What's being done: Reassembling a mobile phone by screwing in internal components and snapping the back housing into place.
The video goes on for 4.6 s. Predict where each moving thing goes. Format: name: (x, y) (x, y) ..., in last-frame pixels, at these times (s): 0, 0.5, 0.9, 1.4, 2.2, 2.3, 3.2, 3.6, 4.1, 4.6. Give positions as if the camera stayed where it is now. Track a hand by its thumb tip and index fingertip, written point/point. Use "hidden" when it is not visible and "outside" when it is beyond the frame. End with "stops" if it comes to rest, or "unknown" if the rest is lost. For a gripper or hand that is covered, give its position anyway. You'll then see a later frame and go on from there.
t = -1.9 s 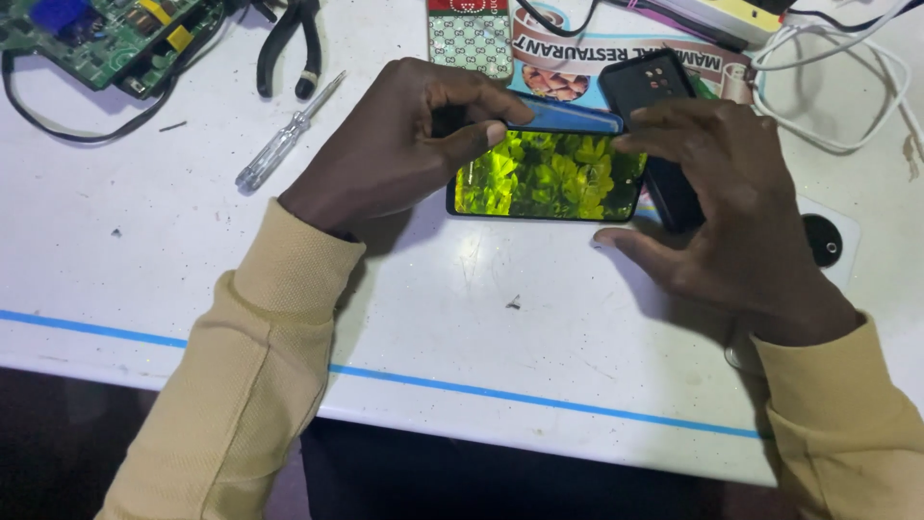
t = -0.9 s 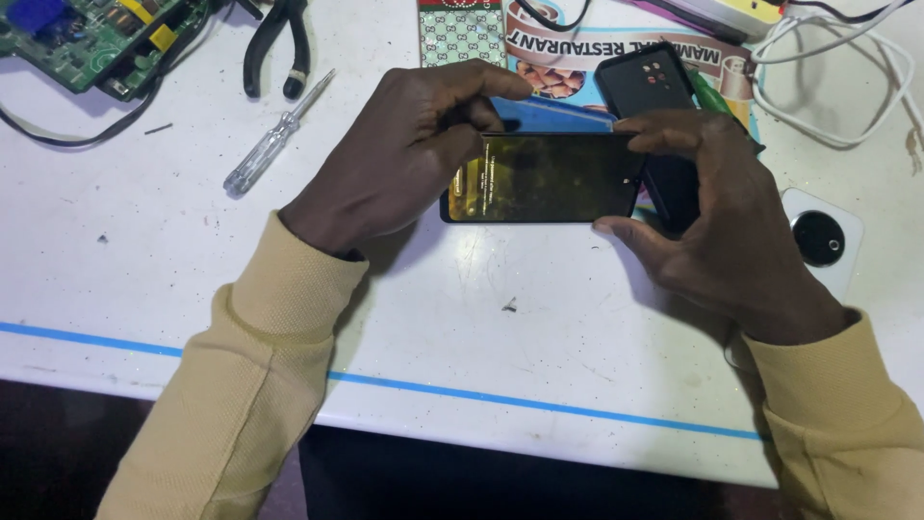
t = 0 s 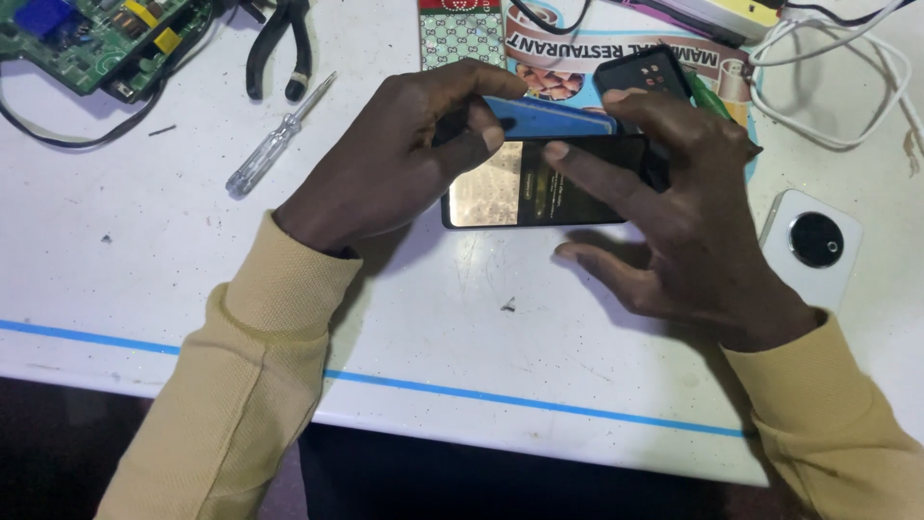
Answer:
left hand: (500, 136)/(530, 106) (506, 113)/(540, 68) (513, 110)/(539, 67) (508, 84)/(547, 64) (507, 84)/(536, 53) (508, 85)/(536, 52) (507, 87)/(531, 48) (505, 86)/(532, 52) (511, 84)/(534, 44) (508, 86)/(535, 39)
right hand: (552, 254)/(557, 153) (521, 283)/(515, 178) (519, 292)/(501, 203) (518, 293)/(496, 189) (516, 283)/(509, 185) (517, 285)/(510, 189) (482, 319)/(460, 217) (492, 293)/(485, 198) (612, 209)/(615, 118) (601, 202)/(615, 154)

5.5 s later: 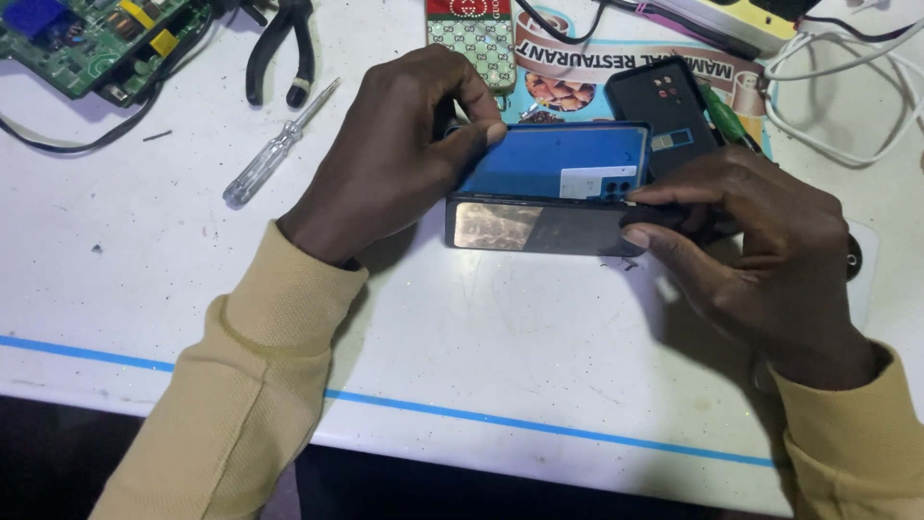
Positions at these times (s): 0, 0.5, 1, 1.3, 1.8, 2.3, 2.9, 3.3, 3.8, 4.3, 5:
smartphone body with screen: (553, 227) (555, 236) (556, 251) (560, 250) (576, 271) (576, 253) (574, 256) (573, 252) (574, 253) (572, 255) (633, 237)
blue phone back housing: (550, 162) (551, 156) (563, 176) (564, 193) (574, 222) (570, 236) (568, 241) (568, 240) (571, 242) (570, 247) (634, 220)
left hand: (496, 127)/(489, 129) (507, 124)/(494, 116) (523, 205)/(522, 167) (510, 242)/(523, 201) (535, 304)/(529, 229) (540, 330)/(554, 212) (542, 320)/(554, 196) (543, 322)/(535, 208) (538, 314)/(527, 224) (551, 329)/(527, 212) (620, 234)/(623, 222)
right hand: (622, 231)/(643, 198) (632, 241)/(658, 222) (632, 266)/(637, 227) (629, 265)/(637, 226) (648, 250)/(659, 225) (651, 252)/(656, 205) (652, 251)/(665, 236) (657, 245)/(664, 243) (651, 248)/(661, 238) (640, 249)/(651, 195) (647, 240)/(674, 198)

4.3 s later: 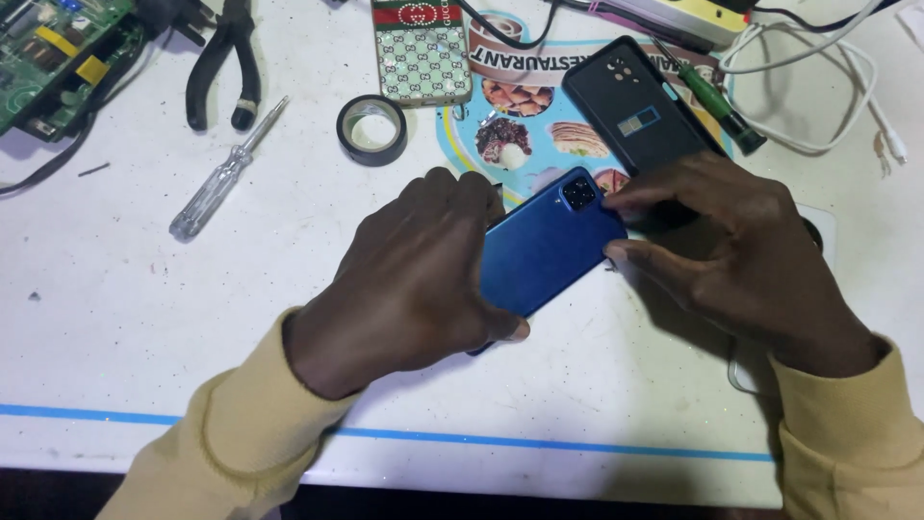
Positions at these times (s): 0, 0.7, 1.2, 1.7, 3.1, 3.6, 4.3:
smartphone body with screen: (540, 264) (596, 245) (595, 246) (595, 222) (612, 211) (611, 222) (599, 230)
blue phone back housing: (537, 256) (596, 228) (595, 235) (595, 208) (612, 199) (611, 215) (599, 214)
left hand: (525, 341)/(492, 222) (578, 249)/(583, 232) (580, 249)/(588, 233) (545, 223)/(568, 200) (521, 130)/(572, 163) (568, 234)/(574, 201) (569, 227)/(571, 199)
right hand: (606, 254)/(613, 199) (613, 245)/(636, 201) (625, 250)/(646, 212) (629, 218)/(652, 193) (651, 216)/(674, 196) (641, 226)/(659, 195) (650, 225)/(664, 194)

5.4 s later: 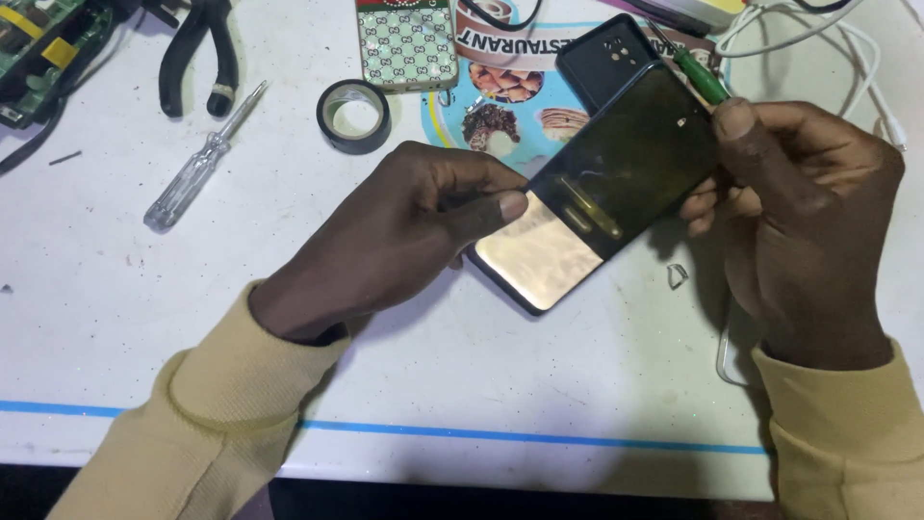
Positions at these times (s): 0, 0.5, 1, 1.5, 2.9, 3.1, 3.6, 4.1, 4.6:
smartphone body with screen: (596, 188) (577, 154) (606, 168) (578, 160) (527, 127) (527, 129) (539, 142) (533, 149) (504, 160)
blue phone back housing: hidden (577, 238) (611, 214) (605, 216) hidden hidden hidden hidden (528, 168)
left hand: (524, 201)/(537, 223) (530, 164)/(537, 175) (580, 266)/(587, 180) (554, 229)/(583, 204) (478, 102)/(521, 88) (468, 104)/(516, 63) (544, 251)/(529, 111) (536, 226)/(519, 115) (545, 191)/(529, 131)
right hand: (723, 110)/(709, 131) (548, 309)/(593, 203) (620, 227)/(662, 192) (615, 219)/(644, 205) (596, 196)/(599, 119) (563, 271)/(535, 236) (578, 220)/(591, 140) (695, 126)/(693, 104) (698, 119)/(695, 97)

